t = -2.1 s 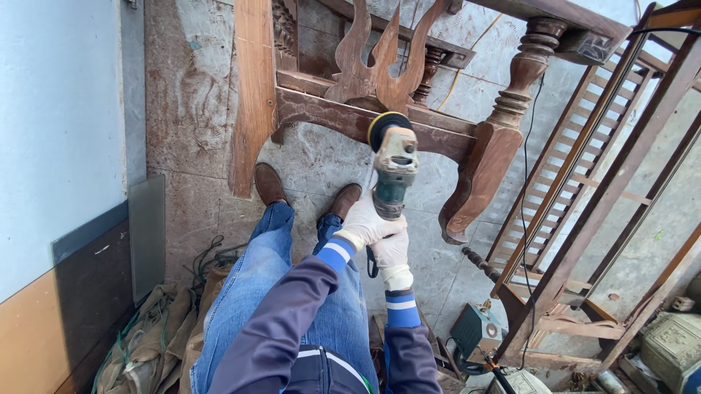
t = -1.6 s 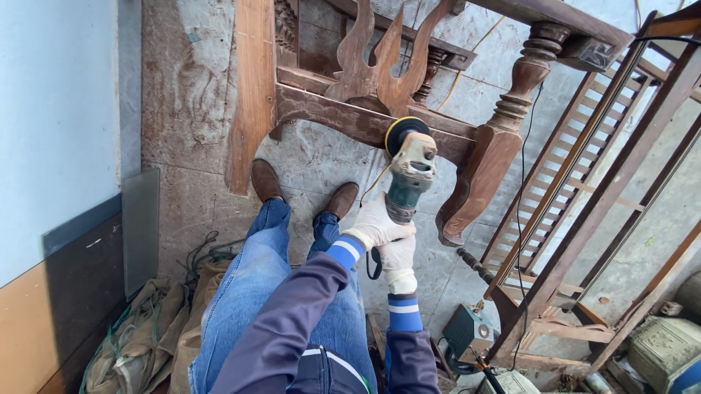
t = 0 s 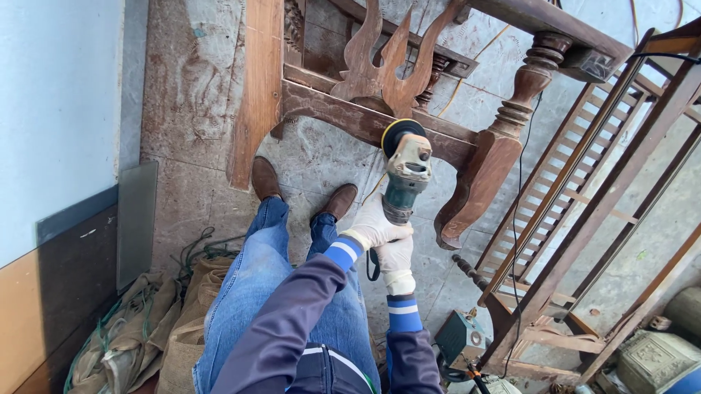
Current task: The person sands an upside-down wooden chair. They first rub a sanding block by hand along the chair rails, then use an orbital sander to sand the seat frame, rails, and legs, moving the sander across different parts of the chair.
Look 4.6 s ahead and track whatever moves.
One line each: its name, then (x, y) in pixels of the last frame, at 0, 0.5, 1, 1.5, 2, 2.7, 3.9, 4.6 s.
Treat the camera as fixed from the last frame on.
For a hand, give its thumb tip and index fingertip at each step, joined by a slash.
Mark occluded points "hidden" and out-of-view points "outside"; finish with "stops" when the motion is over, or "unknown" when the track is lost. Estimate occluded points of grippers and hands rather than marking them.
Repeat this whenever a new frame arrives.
teal and grey power sander with yellow disc: (406, 172) (357, 156) (289, 136) (364, 172) (297, 145) (290, 139) (327, 127) (361, 139)
left hand: (410, 229)/(391, 207) (371, 212)/(350, 192) (319, 189)/(305, 168) (358, 229)/(342, 201) (317, 199)/(306, 180) (304, 195)/(290, 176) (340, 185)/(327, 163) (363, 186)/(347, 165)
right hand: (371, 230)/(387, 214) (333, 218)/(354, 202) (280, 199)/(305, 180) (324, 228)/(343, 212) (286, 207)/(312, 189) (274, 204)/(298, 185) (305, 192)/(328, 177) (318, 194)/(345, 177)

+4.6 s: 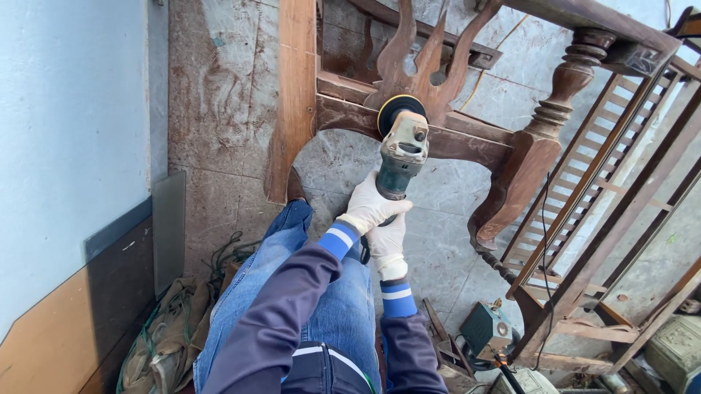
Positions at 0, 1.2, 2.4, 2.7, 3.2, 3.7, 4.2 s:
teal and grey power sander with yellow disc: (402, 153) (420, 148) (376, 140) (337, 133) (370, 132) (389, 142) (333, 136)
left hand: (409, 203)/(388, 180) (417, 198)/(397, 174) (376, 192)/(358, 171) (352, 183)/(338, 162) (373, 185)/(356, 163) (384, 193)/(369, 172) (340, 187)/(324, 164)
right hand: (360, 211)/(385, 191) (369, 202)/(396, 186) (329, 201)/(358, 181) (308, 202)/(340, 181) (326, 197)/(355, 177) (337, 201)/(366, 181) (298, 203)/(327, 181)

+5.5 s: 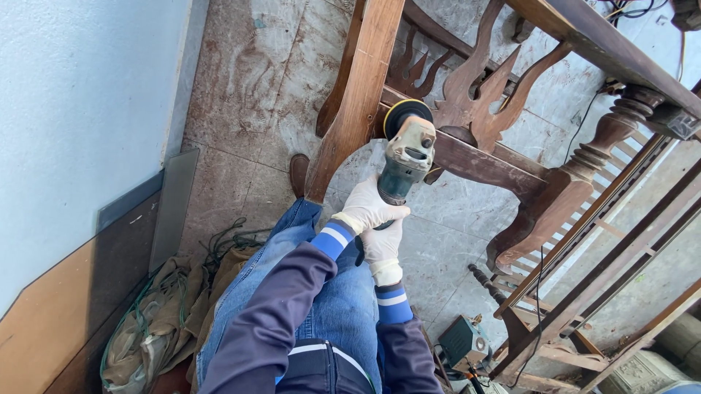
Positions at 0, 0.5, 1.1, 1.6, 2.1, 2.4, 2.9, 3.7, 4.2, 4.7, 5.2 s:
teal and grey power sander with yellow disc: (407, 158) (417, 157) (415, 154) (442, 170) (398, 170) (384, 171) (384, 171) (398, 168) (402, 165) (406, 160) (369, 157)
left hand: (405, 211)/(385, 185) (413, 208)/(392, 183) (416, 208)/(395, 182) (433, 221)/(414, 194) (401, 222)/(381, 195) (393, 223)/(371, 198) (395, 223)/(375, 197) (401, 222)/(380, 196) (403, 219)/(385, 190) (407, 212)/(384, 186) (395, 207)/(375, 181)
right hand: (356, 218)/(385, 199) (362, 217)/(391, 196) (366, 217)/(394, 197) (383, 220)/(412, 205) (352, 230)/(377, 211) (344, 231)/(370, 213) (347, 232)/(374, 215) (353, 229)/(381, 213) (355, 226)/(383, 211) (360, 223)/(385, 204) (350, 223)/(375, 205)

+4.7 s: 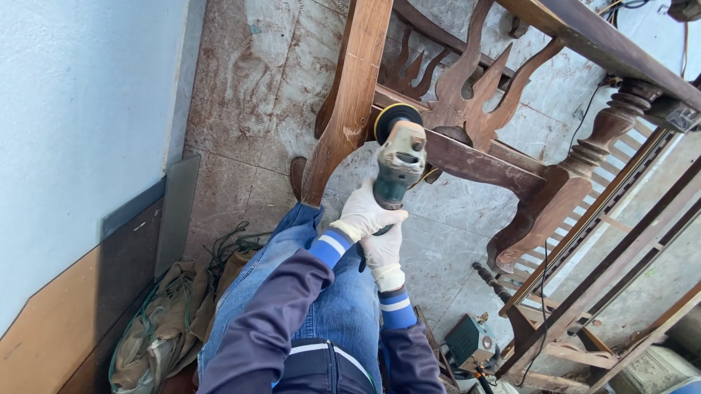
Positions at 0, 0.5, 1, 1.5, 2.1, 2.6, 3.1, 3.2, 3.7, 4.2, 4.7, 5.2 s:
teal and grey power sander with yellow disc: (401, 161) (363, 159) (354, 163) (458, 185) (385, 180) (503, 226) (456, 199) (472, 195) (524, 207) (495, 199) (542, 218) (474, 205)
left hand: (403, 213)/(380, 187) (390, 208)/(369, 183) (382, 210)/(363, 186) (448, 235)/(430, 194) (414, 228)/(396, 208) (491, 273)/(471, 244) (480, 250)/(455, 221) (492, 248)/(465, 220) (526, 257)/(498, 226) (514, 252)/(486, 227) (547, 266)/(519, 239) (497, 253)/(473, 227)
right hand: (356, 225)/(381, 205) (346, 226)/(371, 207) (340, 229)/(365, 207) (394, 233)/(419, 217) (373, 241)/(396, 226) (437, 263)/(461, 251) (432, 258)/(452, 239) (443, 256)/(462, 237) (471, 258)/(492, 239) (462, 259)/(481, 239) (492, 268)/(508, 249) (451, 264)/(469, 245)

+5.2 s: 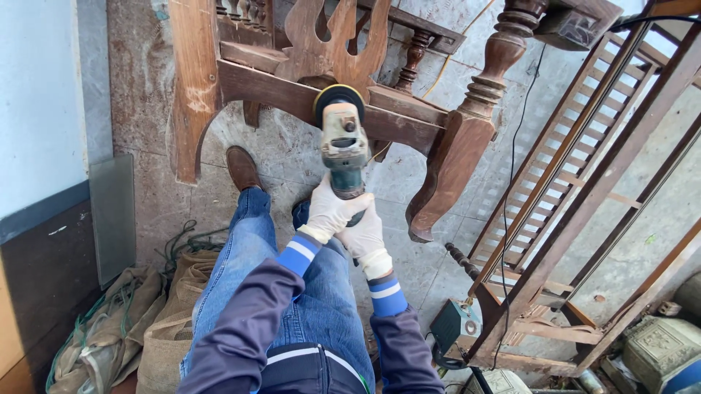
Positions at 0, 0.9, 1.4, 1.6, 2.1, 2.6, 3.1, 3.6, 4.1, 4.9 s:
teal and grey power sander with yellow disc: (345, 148) (337, 148) (331, 144) (314, 124) (368, 132) (353, 121) (327, 126) (397, 143) (383, 141) (396, 144)
left hand: (369, 197)/(350, 175) (361, 199)/(344, 178) (350, 193)/(334, 171) (341, 174)/(325, 152) (369, 184)/(350, 161) (363, 173)/(348, 150) (349, 174)/(332, 156) (390, 194)/(370, 169) (386, 195)/(365, 167) (387, 199)/(371, 168)
right hand: (327, 216)/(355, 197) (320, 217)/(348, 198) (310, 213)/(338, 195) (302, 196)/(332, 179) (325, 200)/(354, 179) (322, 194)/(348, 175) (310, 196)/(341, 177) (343, 204)/(369, 188) (337, 208)/(364, 187) (341, 205)/(370, 188)

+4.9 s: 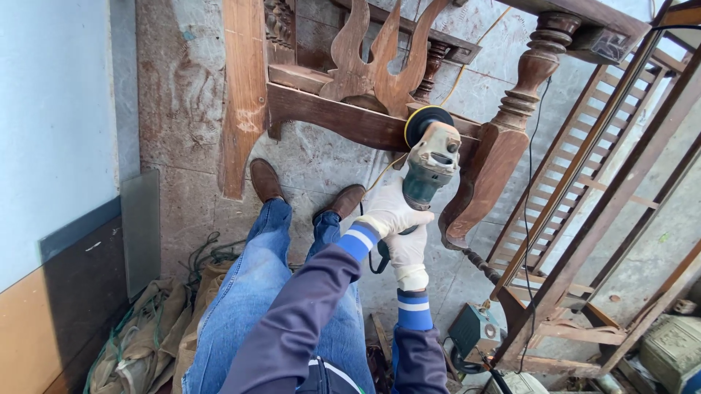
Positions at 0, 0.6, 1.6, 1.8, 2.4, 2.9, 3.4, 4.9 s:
teal and grey power sander with yellow disc: (432, 162) (362, 170) (462, 174) (445, 164) (347, 138) (304, 136) (418, 157) (439, 186)
left hand: (429, 217)/(408, 186) (380, 220)/(360, 197) (465, 226)/(439, 201) (453, 217)/(426, 191) (369, 192)/(353, 168) (339, 187)/(327, 171) (432, 209)/(410, 186) (466, 232)/(441, 209)
right hand: (379, 223)/(405, 204) (335, 236)/(361, 216) (416, 233)/(436, 214) (404, 229)/(424, 207) (326, 211)/(354, 191) (299, 210)/(329, 189) (381, 224)/(407, 204) (419, 248)/(436, 227)

